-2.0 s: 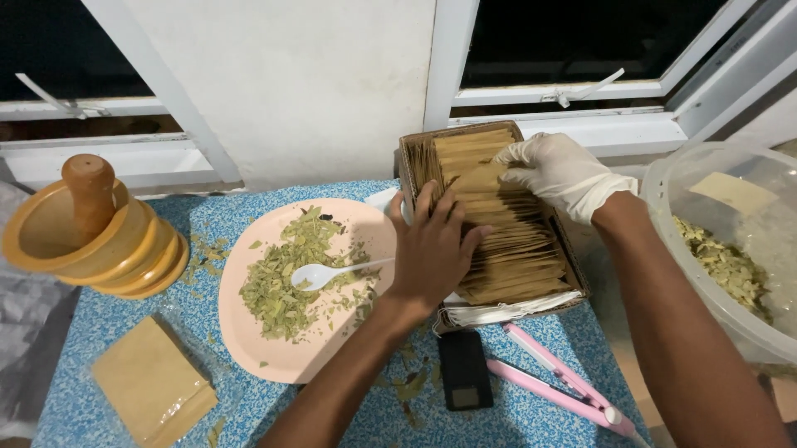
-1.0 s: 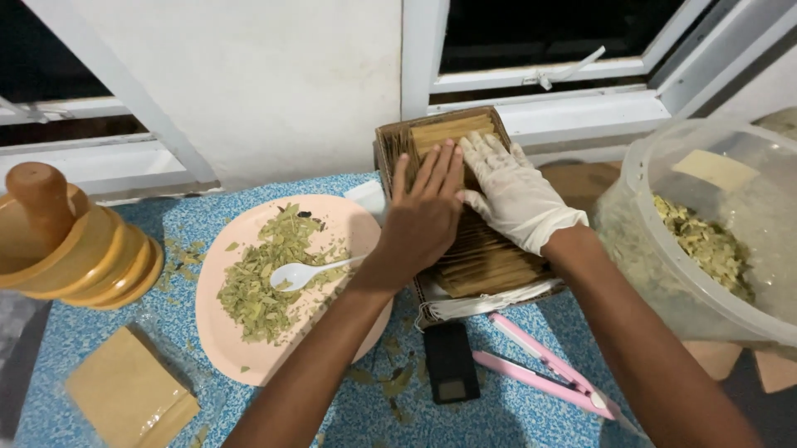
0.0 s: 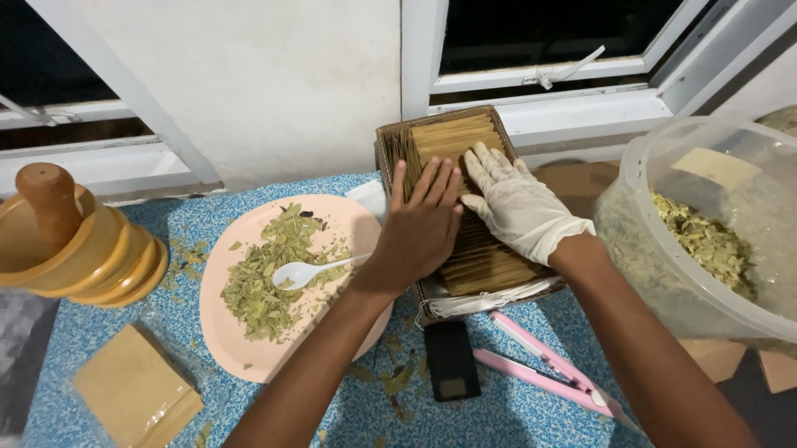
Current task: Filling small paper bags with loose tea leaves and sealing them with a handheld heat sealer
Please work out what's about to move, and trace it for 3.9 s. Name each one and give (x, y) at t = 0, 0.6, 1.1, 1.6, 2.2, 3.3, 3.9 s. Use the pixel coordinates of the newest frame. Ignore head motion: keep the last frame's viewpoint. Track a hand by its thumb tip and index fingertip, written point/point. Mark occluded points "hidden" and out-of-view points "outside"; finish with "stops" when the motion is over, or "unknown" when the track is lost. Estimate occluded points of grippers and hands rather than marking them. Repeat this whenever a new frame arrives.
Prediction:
left hand: (462, 206)/(459, 168) (461, 209)/(461, 171) (458, 214)/(459, 175) (480, 224)/(470, 167) (481, 250)/(472, 201) (471, 268)/(489, 243) (471, 268)/(487, 245)
right hand: (466, 202)/(462, 157) (465, 211)/(464, 168) (466, 213)/(473, 171) (474, 209)/(482, 157) (472, 234)/(478, 187) (483, 285)/(478, 281) (475, 300)/(470, 286)

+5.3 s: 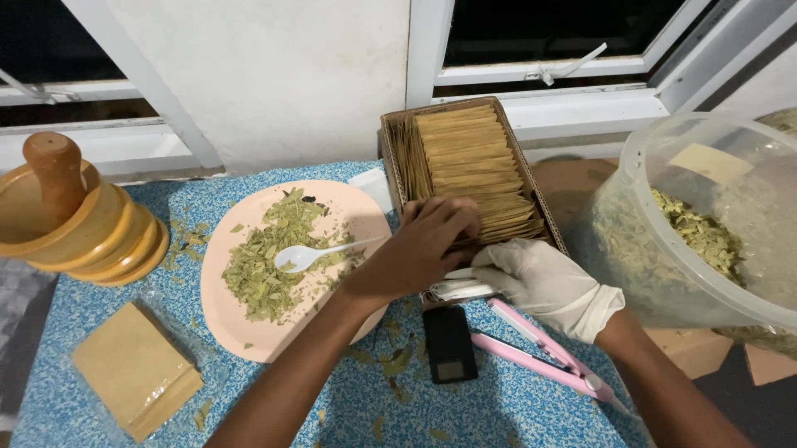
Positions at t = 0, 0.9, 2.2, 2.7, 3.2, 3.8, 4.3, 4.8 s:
white drawstring tea bag: (466, 274) (474, 256) (481, 245) (464, 231) (356, 319) (349, 348) stops
left hand: (464, 254)/(478, 231) (485, 304)/(462, 257) (473, 275)/(475, 252) (452, 235)/(448, 240) (347, 314)/(345, 300) (337, 332)/(330, 330) (342, 344)/(332, 337) (350, 351)/(352, 335)
right hand: (470, 277)/(468, 271) (496, 256)/(494, 257) (501, 234)/(499, 230) (479, 223)/(480, 208) (350, 326)/(350, 310) (357, 345)/(363, 346) (366, 334)/(355, 337) (368, 338)/(360, 331)

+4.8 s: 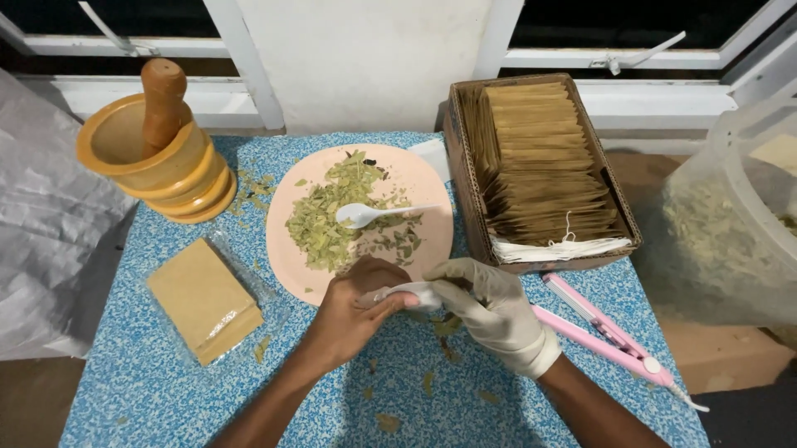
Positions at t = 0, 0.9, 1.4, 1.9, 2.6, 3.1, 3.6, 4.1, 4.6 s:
white drawstring tea bag: (415, 297) (404, 303) (417, 298) (421, 297) (426, 305) (428, 307) (429, 307) (439, 313) (442, 304)
left hand: (413, 301)/(412, 289) (417, 306)/(412, 299) (413, 300)/(413, 296) (417, 300)/(416, 289) (411, 302)/(414, 285) (412, 293)/(419, 290) (410, 291)/(420, 289) (416, 307)/(429, 302) (417, 306)/(428, 300)
right hand: (437, 287)/(427, 281) (429, 303)/(423, 298) (419, 310)/(425, 272) (423, 299)/(426, 271) (424, 292)/(426, 279) (426, 299)/(427, 288) (438, 303)/(438, 287) (437, 293)/(441, 275) (440, 276)/(441, 261)

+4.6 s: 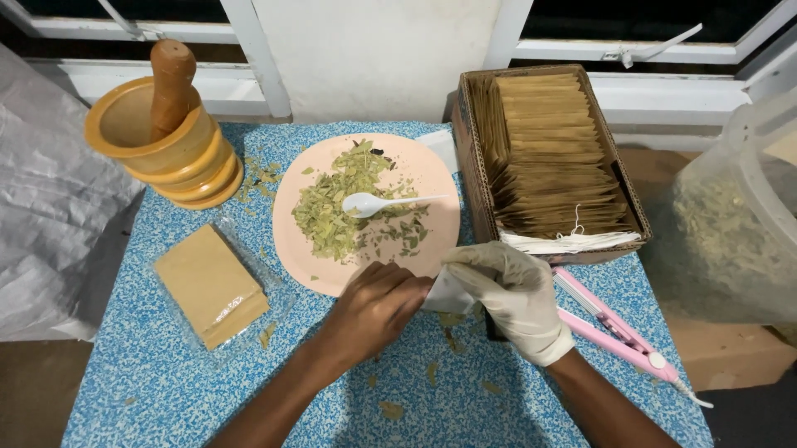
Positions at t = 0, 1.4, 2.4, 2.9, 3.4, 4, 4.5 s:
white drawstring tea bag: (448, 294) (443, 295) (441, 292) (424, 286) (425, 284) (435, 286) (437, 288)
pink handheld heat sealer: (610, 329) (610, 329) (610, 329) (610, 329) (610, 329) (587, 318) (585, 316)
left hand: (424, 295)/(434, 289) (433, 294)/(436, 294) (427, 283)/(429, 283) (413, 293)/(414, 296) (415, 287)/(413, 286) (415, 294)/(419, 281) (416, 298)/(420, 286)
right hand: (448, 265)/(448, 251) (438, 287)/(435, 276) (455, 289)/(446, 281) (429, 284)/(432, 277) (440, 280)/(437, 274) (560, 341)/(575, 274) (563, 338)/(591, 283)

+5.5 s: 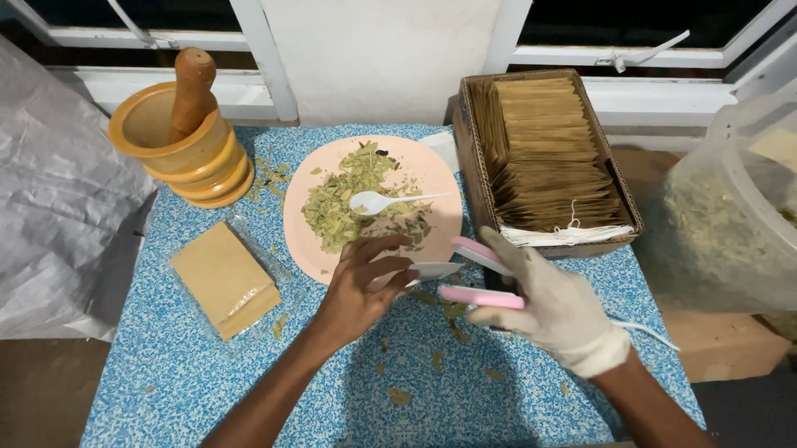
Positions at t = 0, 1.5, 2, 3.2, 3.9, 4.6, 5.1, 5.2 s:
white drawstring tea bag: (432, 271) (437, 274) (432, 292) (430, 292) hidden hidden hidden hidden
pink handheld heat sealer: (496, 281) (454, 271) stops
right hand: (476, 324)/(492, 231) (434, 297)/(449, 265) (438, 291)/(458, 271) (446, 288)/(471, 284) (439, 288)/(464, 281) (447, 288)/(471, 280) stops

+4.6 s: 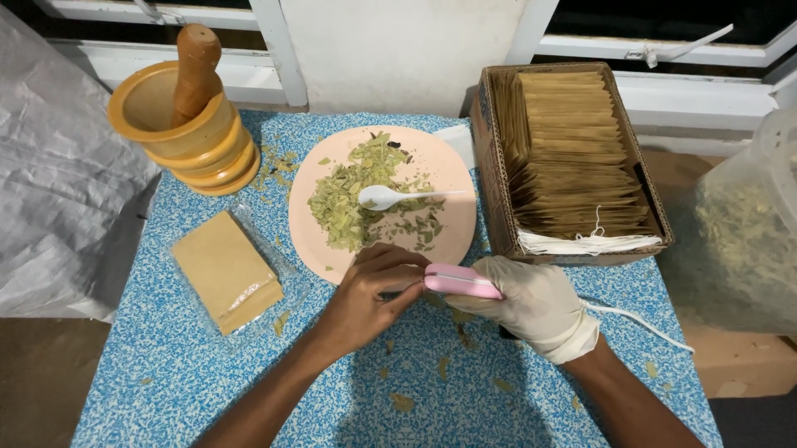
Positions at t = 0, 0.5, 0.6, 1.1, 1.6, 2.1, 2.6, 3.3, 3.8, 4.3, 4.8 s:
pink handheld heat sealer: (468, 283) (469, 281) (469, 281) (469, 280) (469, 281) (469, 277) (480, 270) (456, 264) (464, 272) stops
left hand: (425, 283)/(434, 278) (423, 282)/(430, 279) (423, 282)/(430, 279) (425, 282)/(432, 279) (425, 282)/(429, 279) (422, 279)/(430, 275) (433, 269)/(437, 273) (417, 275)/(413, 275) (425, 279)/(419, 280) stops
right hand: (458, 293)/(484, 285) (460, 297)/(484, 286) (461, 296)/(484, 285) (459, 294)/(484, 286) (459, 292)/(482, 284) (456, 297)/(482, 290) (463, 288)/(493, 277) (442, 275)/(474, 282) (454, 284)/(480, 279) stops

